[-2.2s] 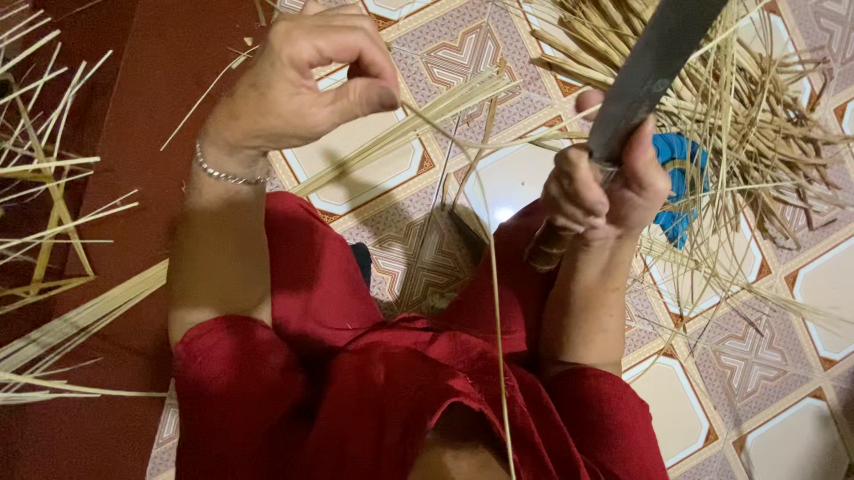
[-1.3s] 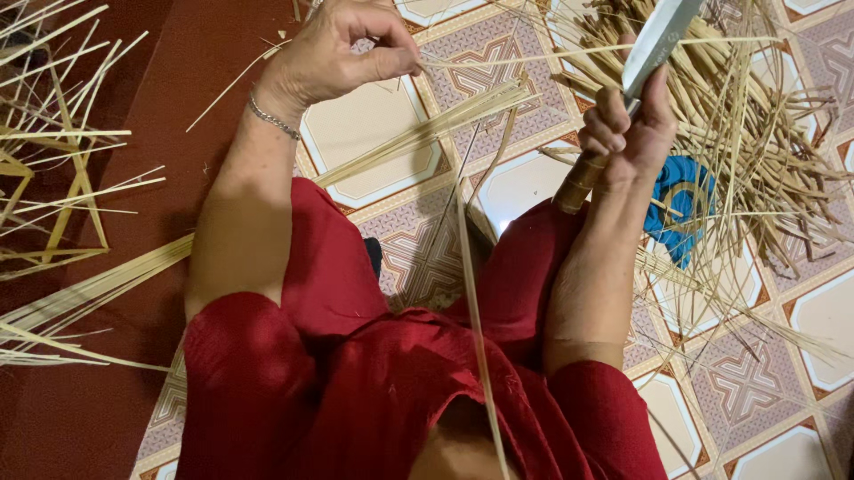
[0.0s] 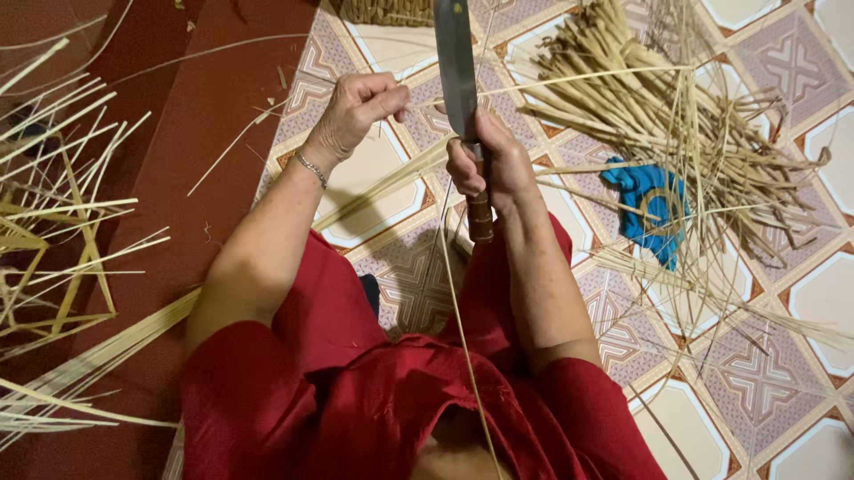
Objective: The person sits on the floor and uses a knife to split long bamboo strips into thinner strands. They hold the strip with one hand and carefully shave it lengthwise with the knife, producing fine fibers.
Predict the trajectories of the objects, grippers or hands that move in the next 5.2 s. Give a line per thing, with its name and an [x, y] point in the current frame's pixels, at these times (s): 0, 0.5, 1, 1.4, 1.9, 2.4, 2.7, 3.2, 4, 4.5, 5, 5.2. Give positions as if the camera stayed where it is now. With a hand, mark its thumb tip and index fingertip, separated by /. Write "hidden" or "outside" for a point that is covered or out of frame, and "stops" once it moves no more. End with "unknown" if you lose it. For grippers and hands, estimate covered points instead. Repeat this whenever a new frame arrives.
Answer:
large knife with wooden handle: [463, 113] [479, 113] [480, 112] [486, 114] [478, 103] [443, 112] [466, 110] [461, 115] [502, 343] [396, 386] [582, 152] [565, 130]
long thin bamboo strip: [427, 104] [426, 106] [414, 107] [411, 107] [421, 91] [443, 103] [429, 107] [429, 108] [421, 253] [373, 349] [424, 178] [420, 170]
left hand: [403, 93]/[401, 115] [395, 111]/[395, 119] [374, 102]/[379, 121] [369, 108]/[375, 125] [389, 110]/[392, 110] [423, 109]/[418, 108] [407, 112]/[404, 115] [409, 113]/[404, 118] [371, 207]/[357, 218] [325, 268]/[326, 280] [382, 158]/[371, 163] [393, 153]/[381, 155]
right hand: [484, 106]/[440, 109] [496, 100]/[473, 115] [498, 98]/[463, 101] [499, 97]/[468, 100] [498, 100]/[462, 93] [466, 111]/[430, 105] [485, 107]/[442, 97] [482, 112]/[429, 105] [470, 277]/[411, 268] [470, 361]/[401, 343] [604, 159]/[547, 154] [592, 123]/[541, 116]

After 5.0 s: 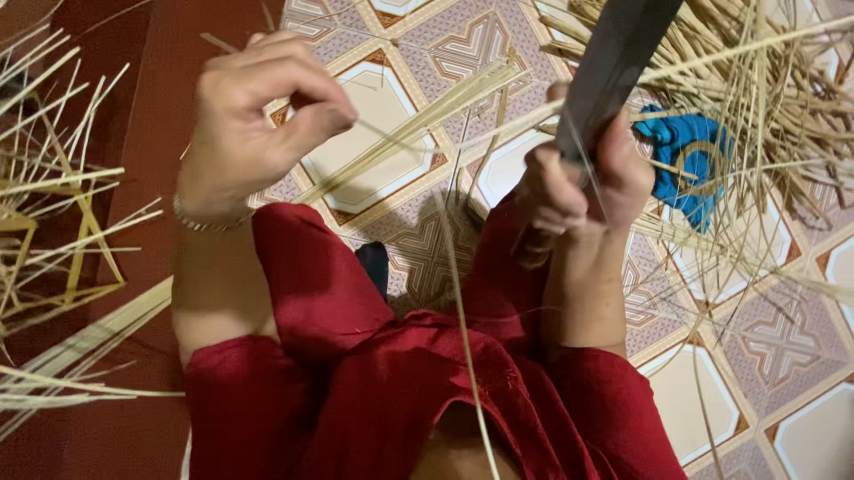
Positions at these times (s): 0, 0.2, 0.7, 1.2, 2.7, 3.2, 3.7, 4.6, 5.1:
large knife with wooden handle: [592, 104] [572, 74] [580, 35] [588, 20] [603, 13] [602, 9] [492, 43] outside [546, 35]
long thin bamboo strip: [400, 141] [398, 129] [393, 77] [398, 62] [414, 61] outside [426, 29] outside outside
left hand: [347, 117]/[337, 122] [363, 108]/[350, 112] [352, 81]/[350, 89] [360, 64]/[357, 64] [377, 88]/[377, 86] [315, 34]/[312, 40] [381, 19]/[373, 26] [358, 14]/[352, 20] outside
right hand: [618, 113]/[549, 107] [606, 64]/[544, 57] [614, 17]/[555, 6] [621, 11]/[577, 12] [630, 4]/[599, 21] [627, 8]/[585, 9] [517, 24]/[466, 24] [561, 21]/outside [534, 28]/outside

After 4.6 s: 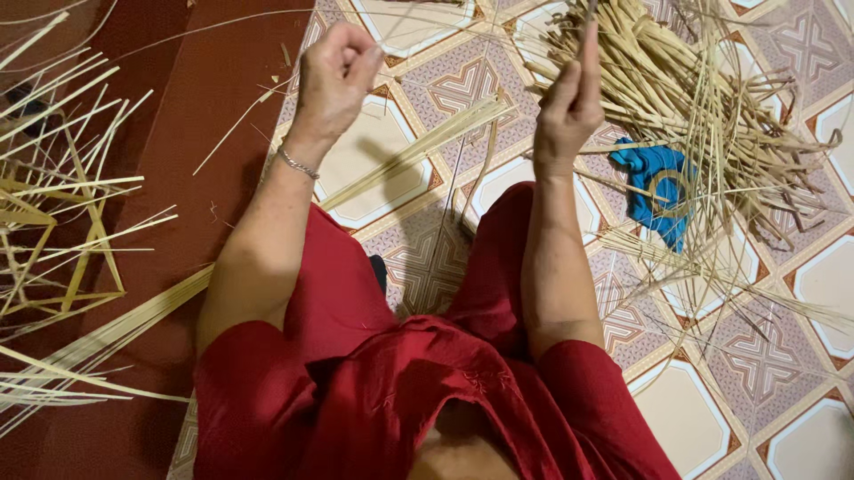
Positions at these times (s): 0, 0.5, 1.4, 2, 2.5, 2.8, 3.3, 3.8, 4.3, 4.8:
large knife with wooden handle: [584, 27] [544, 74] [472, 79] [542, 93] [434, 186] [483, 105] [516, 85] [413, 87] [523, 88] [514, 99]
long thin bamboo strip: [407, 13] [319, 7] [447, 74] [460, 58] [521, 80] [432, 64] [310, 68] [522, 87] [339, 85] [345, 97]
left hand: [378, 52]/[373, 57] [269, 28]/[268, 27] [425, 77]/[425, 50] [235, 24]/outside [498, 103]/[500, 75] [403, 57]/[403, 67] [411, 61]/[415, 52] [500, 96]/[515, 86] [467, 98]/[464, 96] [472, 109]/[468, 105]
right hand: [557, 61]/[566, 29] [534, 67]/[566, 31] [507, 63]/[462, 60] [574, 60]/[537, 77] [394, 121]/[394, 85] [457, 104]/[475, 62] [521, 66]/[503, 75] [410, 133]/[426, 89] [542, 99]/[491, 77] [540, 125]/[483, 98]

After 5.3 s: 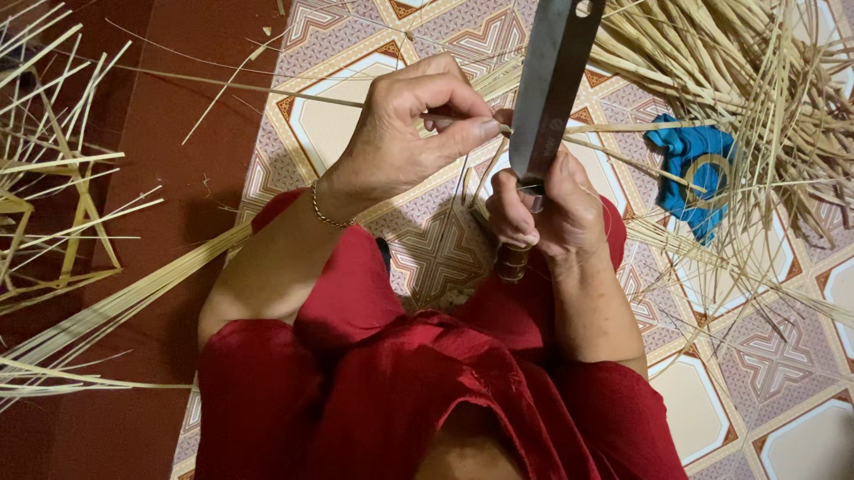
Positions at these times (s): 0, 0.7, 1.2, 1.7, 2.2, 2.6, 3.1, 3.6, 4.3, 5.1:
large knife with wooden handle: [542, 120] [536, 124] [540, 118] [546, 114] [533, 113] [553, 106] [564, 98] [542, 96] [550, 90] [536, 89]
long thin bamboo strip: [344, 103] [345, 99] [339, 109] [333, 119] [342, 127] [329, 134] [477, 113] [483, 109] stops
left hand: [491, 127]/[487, 123] [493, 137]/[482, 134] [487, 131]/[484, 130] [482, 122]/[467, 122] [489, 131]/[478, 126] [479, 124]/[472, 126] [464, 117]/[461, 115] [471, 117]/[465, 119] [460, 114]/[465, 115] [467, 110]/[471, 107]
right hand: [571, 158]/[502, 116] [562, 165]/[497, 130] [564, 158]/[509, 135] [570, 151]/[496, 116] [560, 145]/[502, 131] [575, 138]/[495, 111] [587, 132]/[532, 104] [561, 134]/[492, 97] [567, 134]/[500, 84] [562, 124]/[503, 83]

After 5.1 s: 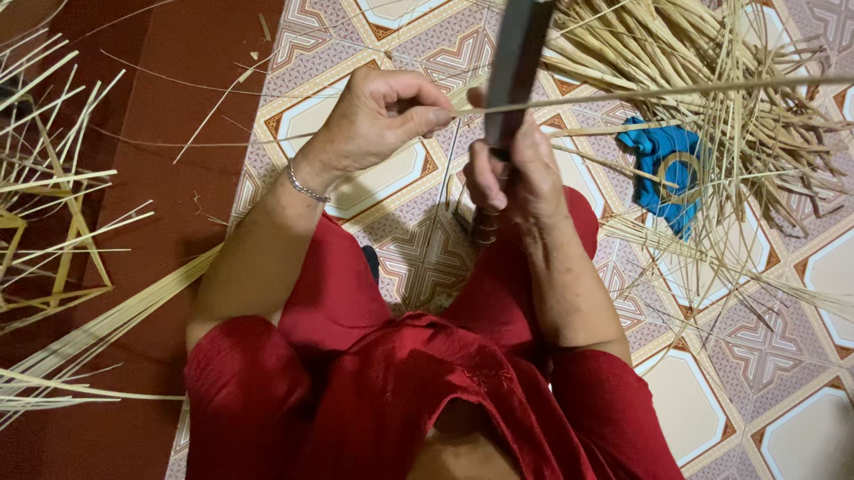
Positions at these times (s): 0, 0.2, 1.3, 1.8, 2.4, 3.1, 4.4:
large knife with wooden handle: [507, 96] [480, 100] [528, 92] [540, 86] [514, 90] [537, 89] [532, 85]
long thin bamboo strip: [460, 112] [473, 116] [475, 106] [475, 102] [481, 103] [468, 103] [468, 97]
left hand: [447, 119]/[450, 117] [457, 122]/[459, 119] [448, 123]/[452, 106] [449, 115]/[450, 111] [456, 118]/[459, 115] [442, 116]/[446, 109] [440, 108]/[443, 100]
right hand: [532, 125]/[478, 93] [509, 133]/[465, 111] [552, 117]/[505, 96] [566, 112]/[504, 90] [533, 121]/[475, 97] [554, 120]/[494, 89] [553, 109]/[503, 84]

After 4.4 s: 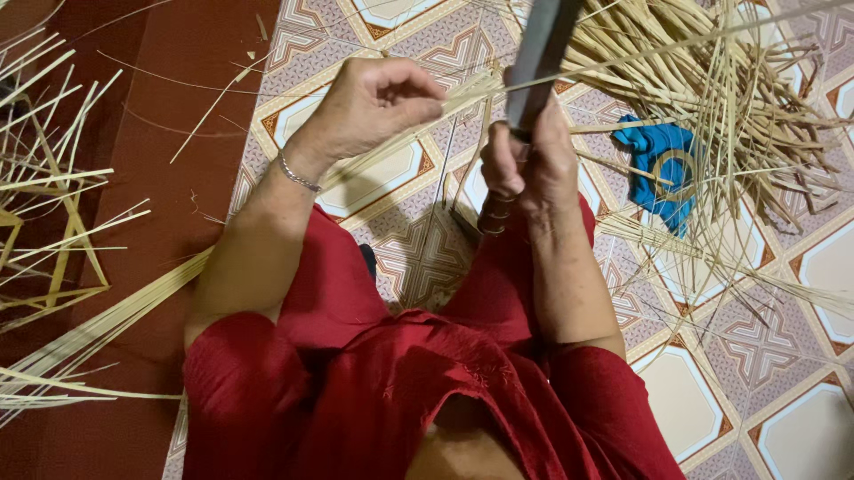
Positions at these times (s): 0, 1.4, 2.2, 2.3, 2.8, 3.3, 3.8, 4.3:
large knife with wooden handle: [531, 83] [534, 83] [528, 80] [538, 83] [488, 92] [515, 86] [535, 80] [482, 92]
left hand: [439, 106]/[442, 98] [439, 105]/[440, 99] [441, 106]/[446, 102] [437, 101]/[442, 99] [460, 105]/[463, 106] [449, 103]/[451, 102] [435, 96]/[434, 97] [454, 97]/[455, 98]
right hand: [552, 106]/[502, 82] [562, 99]/[498, 81] [552, 108]/[503, 73] [566, 104]/[516, 62] [516, 105]/[474, 97] [540, 95]/[484, 88] [560, 88]/[512, 70] [512, 101]/[472, 97]

